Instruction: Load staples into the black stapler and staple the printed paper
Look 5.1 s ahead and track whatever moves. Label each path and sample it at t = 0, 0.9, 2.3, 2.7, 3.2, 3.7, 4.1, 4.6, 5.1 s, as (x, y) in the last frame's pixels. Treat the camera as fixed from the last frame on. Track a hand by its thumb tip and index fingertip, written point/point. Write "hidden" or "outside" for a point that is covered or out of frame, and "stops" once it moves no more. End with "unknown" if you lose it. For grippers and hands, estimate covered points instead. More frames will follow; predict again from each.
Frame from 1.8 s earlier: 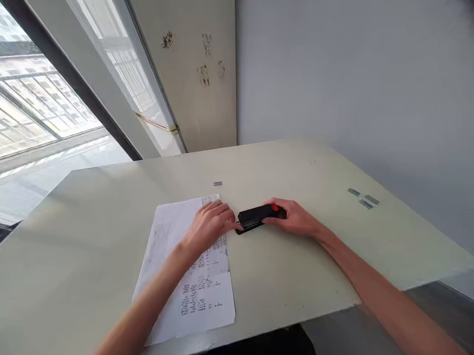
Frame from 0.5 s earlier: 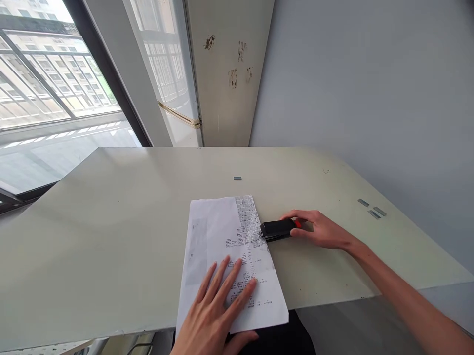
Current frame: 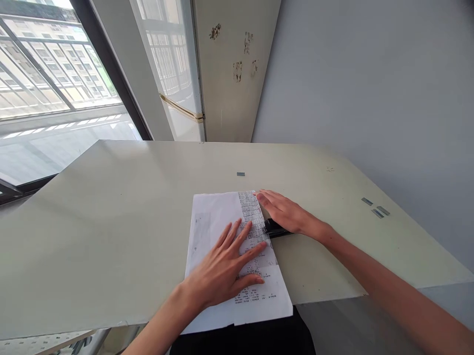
black stapler: (277, 229) (265, 233) (277, 229) (279, 226) (279, 201) stops
printed paper sheets: (233, 256) (239, 251) (218, 253) (212, 251) (201, 240) (202, 236) (200, 232) stops
left hand: (261, 282)/(269, 244) (272, 273)/(275, 242) (244, 269)/(253, 239) (234, 263)/(243, 232) (219, 244)/(230, 224) (224, 225)/(223, 196) unknown
right hand: (257, 197)/(252, 195) (244, 209)/(245, 201) (284, 227)/(274, 222) (286, 229)/(281, 221) (283, 205)/(280, 199) stops

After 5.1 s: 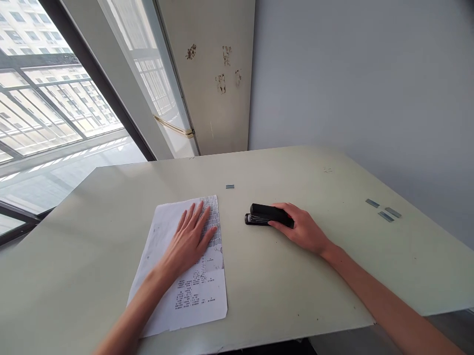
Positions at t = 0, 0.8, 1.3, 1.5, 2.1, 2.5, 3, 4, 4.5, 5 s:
black stapler: (268, 216) (268, 215) (270, 219) (270, 218) (270, 218) (270, 218) (294, 211) (300, 201) (243, 213) (243, 214)
printed paper sheets: (184, 261) (184, 261) (184, 261) (184, 261) (184, 260) (191, 262) (241, 268) (349, 227) (335, 228) (335, 228)
right hand: (272, 221)/(270, 211) (271, 221)/(270, 211) (273, 223)/(271, 214) (273, 223)/(271, 213) (273, 223)/(271, 213) (272, 223)/(270, 213) (297, 219)/(296, 209) (301, 210)/(303, 199) (244, 220)/(245, 210) (259, 199)/(252, 200)

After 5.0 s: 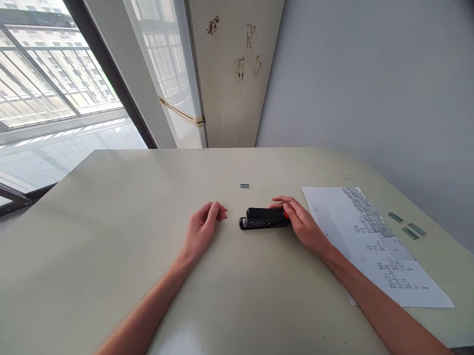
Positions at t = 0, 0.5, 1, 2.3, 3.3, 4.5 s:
black stapler: (264, 218) (266, 219) (244, 231) (251, 205) (220, 175) (220, 175)
silver staple strip: hidden (236, 218) hidden hidden (217, 229) (420, 240)
left hand: (220, 202)/(225, 216) (205, 196)/(216, 201) (205, 208)/(225, 204) (220, 216)/(222, 207) (209, 206)/(229, 203) (226, 210)/(231, 207)
right hand: (285, 203)/(273, 202) (269, 226)/(266, 216) (259, 237)/(240, 244) (252, 210)/(254, 198) (211, 243)/(207, 228) (379, 270)/(362, 267)

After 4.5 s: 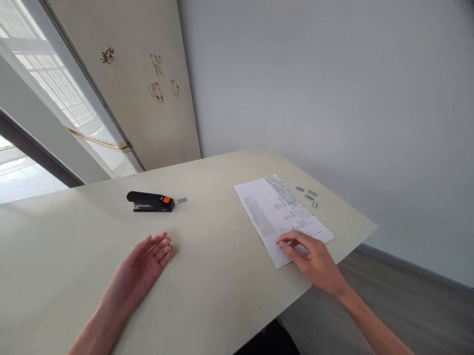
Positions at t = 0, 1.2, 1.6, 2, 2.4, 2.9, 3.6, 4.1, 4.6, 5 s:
printed paper sheets: (278, 216) (278, 216) (279, 218) (277, 219) (258, 237) (139, 338) (138, 320) (141, 311) stops
left hand: (157, 241)/(161, 236) (161, 243)/(164, 238) (162, 243)/(167, 240) (183, 252)/(189, 254) (188, 259)/(192, 256) (176, 287)/(168, 260) (184, 263)/(174, 231) (181, 250)/(177, 223) (180, 234)/(177, 208) (184, 235)/(185, 211)
right hand: (283, 244)/(278, 245) (278, 243)/(278, 224) (272, 247)/(273, 225) (271, 248)/(272, 228) (252, 271)/(249, 245) (233, 314)/(219, 292) (205, 219)/(202, 223) (206, 219)/(204, 224) (209, 218)/(205, 221) (210, 218)/(206, 222)

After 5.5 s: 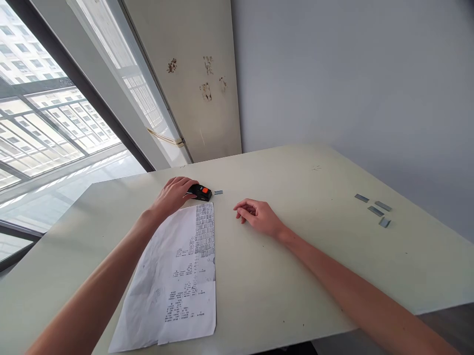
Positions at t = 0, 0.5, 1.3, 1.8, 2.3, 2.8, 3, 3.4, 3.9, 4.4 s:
black stapler: (196, 192) (242, 209) (259, 218) (257, 221) (261, 222) stops
silver staple strip: (218, 192) (218, 192) (218, 192) (218, 192) (221, 202) (224, 214) (224, 218) (232, 227) stops
left hand: (199, 192)/(199, 186) (244, 212)/(242, 204) (247, 226)/(242, 223) (231, 233)/(226, 229) (220, 194)/(221, 196) (224, 217)/(224, 207) (222, 220)/(226, 215) (231, 228)/(236, 225) (232, 229)/(237, 227) (233, 228)/(237, 229)
right hand: (238, 211)/(235, 213) (265, 183)/(262, 185) (261, 186)/(260, 191) (253, 195)/(251, 204) (253, 197)/(251, 205) (253, 198)/(252, 205) (252, 199)/(251, 205) stops

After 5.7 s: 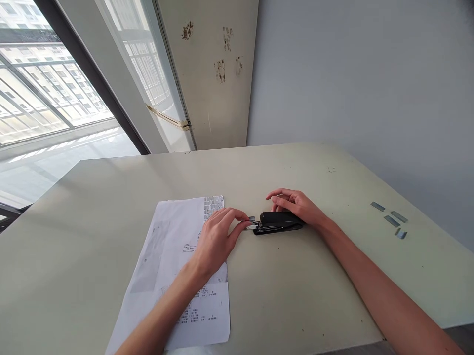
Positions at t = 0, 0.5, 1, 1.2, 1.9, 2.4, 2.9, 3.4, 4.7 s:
black stapler: (279, 222) (280, 223) (280, 222) (280, 222) (272, 233) (267, 237) (261, 253) (263, 260) (251, 264)
printed paper sheets: (181, 269) (181, 269) (181, 269) (181, 269) (181, 269) (181, 269) (181, 300) (196, 293) hidden
left hand: (248, 221)/(247, 223) (247, 224)/(251, 221) (249, 227)/(250, 226) (249, 230)/(247, 225) (261, 243)/(251, 239) (241, 258)/(237, 237) outside/(193, 323) outside/(225, 332) unknown
right hand: (271, 199)/(266, 202) (272, 199)/(267, 202) (272, 199)/(267, 202) (271, 199)/(267, 202) (276, 191)/(262, 206) (262, 209)/(258, 215) (256, 229)/(253, 235) (253, 236)/(252, 239) (227, 230)/(231, 221)

